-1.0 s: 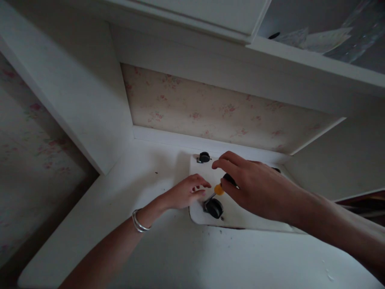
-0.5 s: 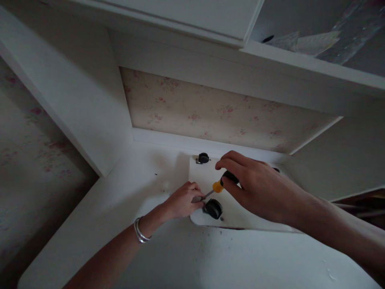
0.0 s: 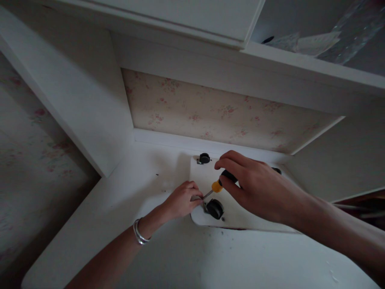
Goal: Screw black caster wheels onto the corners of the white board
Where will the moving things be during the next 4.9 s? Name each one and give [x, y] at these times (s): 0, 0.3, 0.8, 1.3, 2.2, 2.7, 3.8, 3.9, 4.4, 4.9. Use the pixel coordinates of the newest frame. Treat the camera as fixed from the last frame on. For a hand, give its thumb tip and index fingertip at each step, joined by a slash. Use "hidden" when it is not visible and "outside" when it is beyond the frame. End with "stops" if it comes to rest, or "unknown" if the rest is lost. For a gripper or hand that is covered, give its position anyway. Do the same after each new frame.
yellow and black screwdriver: [218, 185] [219, 183] [277, 213] [265, 217] [259, 204] [248, 199] [253, 189] stops
black caster wheel: [214, 209] [214, 209] [214, 209] [214, 209] [214, 209] [214, 209] [219, 197] stops
small dark screw: hidden [198, 195] [156, 174] [158, 174] [161, 173] stops
left hand: [203, 201]/[205, 201] [198, 196]/[199, 196] [155, 178]/[157, 181] [157, 175]/[160, 175] [190, 209]/[192, 210] [207, 204]/[210, 202] [234, 200]/[233, 198] [235, 200]/[233, 199] [236, 200]/[235, 198] [239, 200]/[239, 192]
right hand: [227, 175]/[215, 170] [229, 173]/[219, 168] [320, 197]/[312, 190] [319, 214]/[297, 212] [286, 191]/[274, 198] [259, 181]/[251, 190] [264, 164]/[255, 178] [264, 164]/[255, 178] [264, 165]/[254, 178] [241, 176]/[248, 175]

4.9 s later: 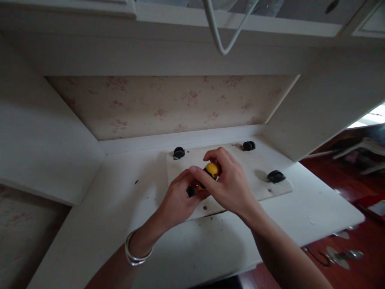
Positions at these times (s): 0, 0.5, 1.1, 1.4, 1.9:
yellow and black screwdriver: [208, 175] [211, 176] [213, 180] [215, 182] [217, 182]
left hand: [207, 190]/[206, 182] [211, 194]/[209, 184] [216, 198]/[212, 189] [215, 199]/[220, 194] [216, 199]/[218, 184]
right hand: [195, 167]/[204, 163] [202, 178]/[209, 167] [210, 184]/[211, 167] [213, 186]/[212, 168] [213, 186]/[215, 167]

